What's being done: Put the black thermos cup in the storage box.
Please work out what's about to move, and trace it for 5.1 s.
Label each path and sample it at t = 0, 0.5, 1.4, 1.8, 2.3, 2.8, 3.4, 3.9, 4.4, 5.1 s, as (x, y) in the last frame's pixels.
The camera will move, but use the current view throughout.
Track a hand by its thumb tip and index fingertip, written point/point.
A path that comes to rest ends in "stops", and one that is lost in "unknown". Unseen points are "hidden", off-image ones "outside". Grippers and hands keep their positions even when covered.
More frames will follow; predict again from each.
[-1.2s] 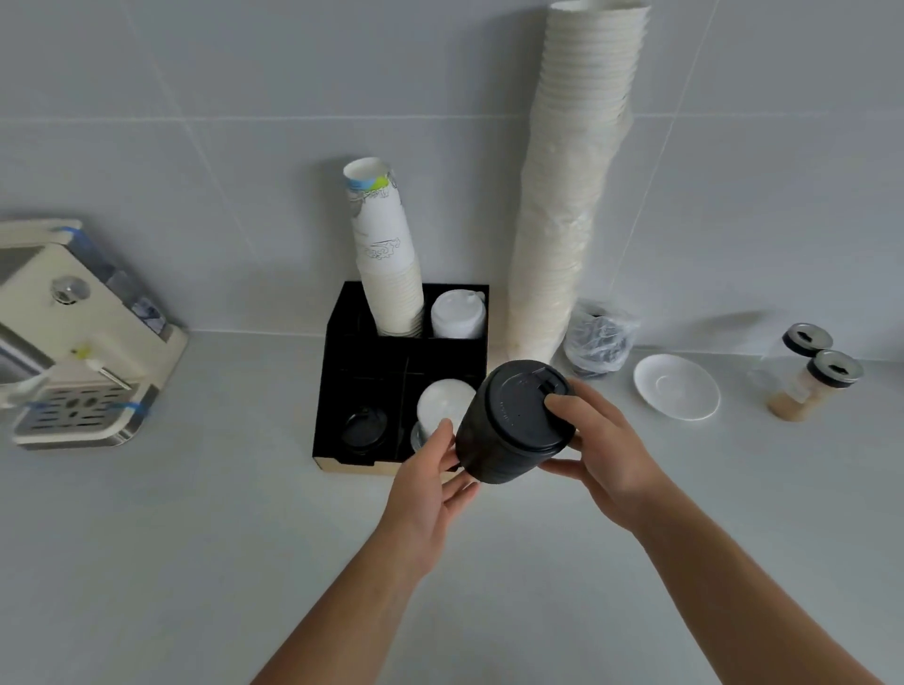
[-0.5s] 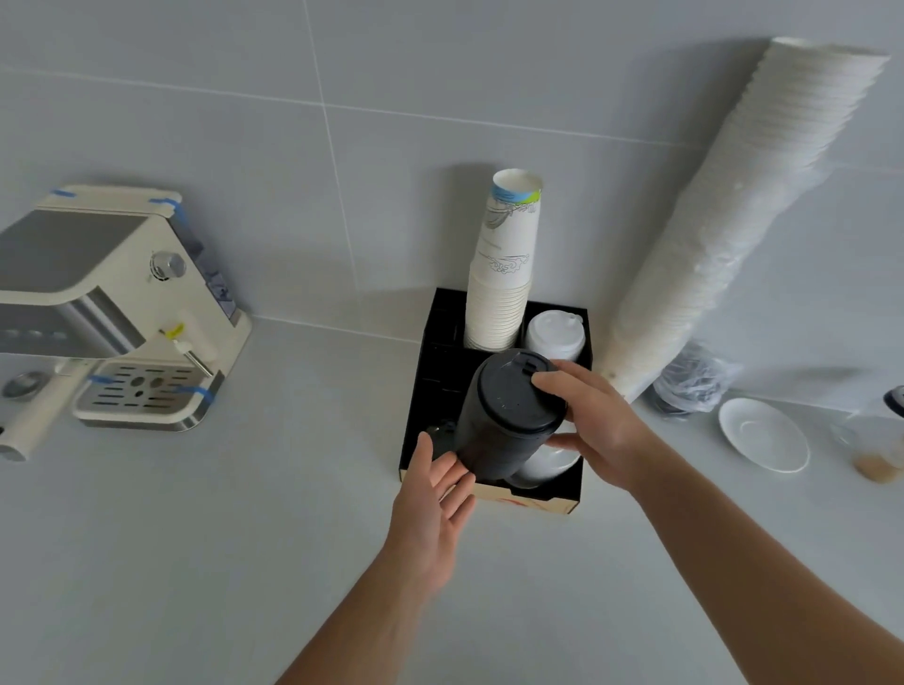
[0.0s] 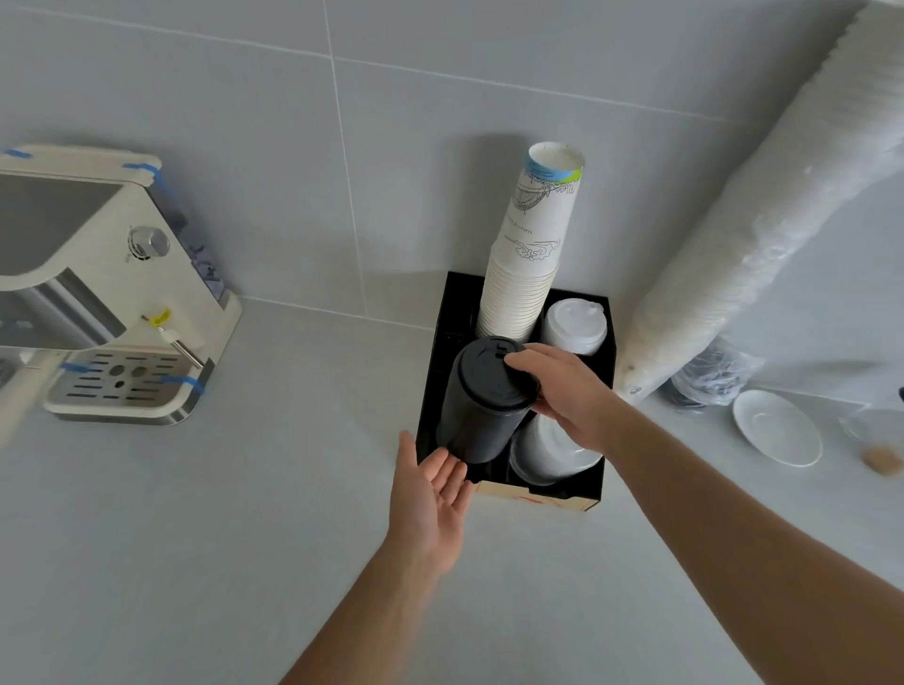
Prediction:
left hand: (411, 431)/(449, 450) (421, 415)/(434, 443) (443, 387)/(454, 403) (450, 381)/(477, 398) (444, 387)/(455, 407) (447, 421)/(448, 439) (540, 428)/(529, 447) (554, 401)/(541, 430) (573, 417)/(543, 436) (571, 419)/(548, 438)
right hand: (505, 361)/(494, 360) (482, 366)/(471, 370) (491, 365)/(490, 365) (494, 370)/(499, 353) (495, 374)/(499, 356) (521, 370)/(529, 349) (612, 409)/(607, 398) (614, 432)/(604, 416) (616, 427)/(601, 414) (617, 430)/(593, 422)

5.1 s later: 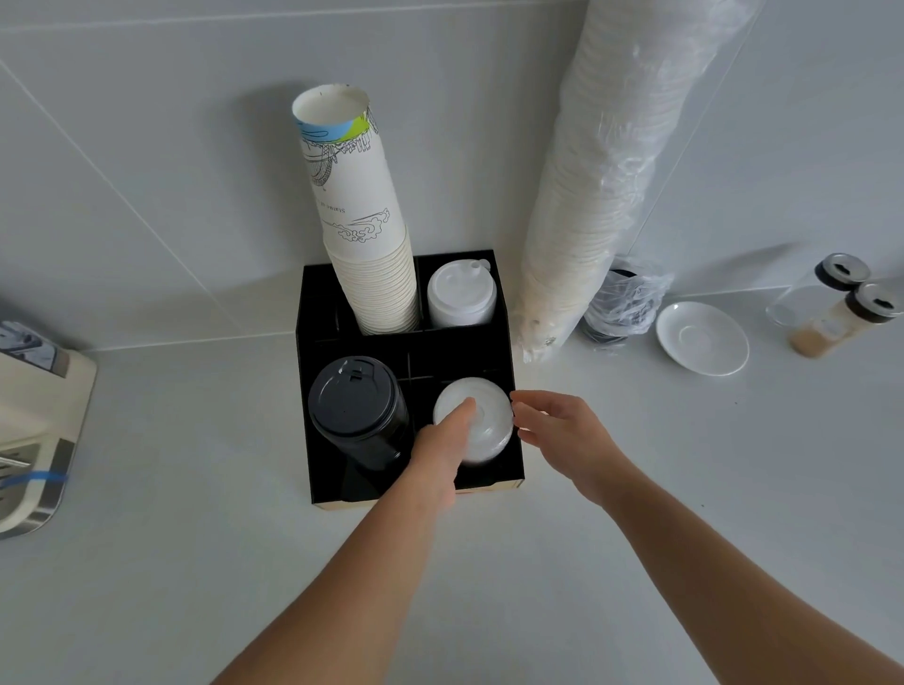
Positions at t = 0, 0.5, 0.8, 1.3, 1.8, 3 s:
left hand: (474, 402)/(462, 422) (475, 406)/(465, 422) (478, 400)/(461, 420) (477, 420)/(427, 389) (470, 325)/(445, 307) (470, 311)/(475, 314)
right hand: (515, 409)/(493, 402) (519, 408)/(488, 416) (522, 401)/(493, 412) (525, 371)/(509, 366) (489, 311)/(488, 280) (482, 300)/(479, 277)

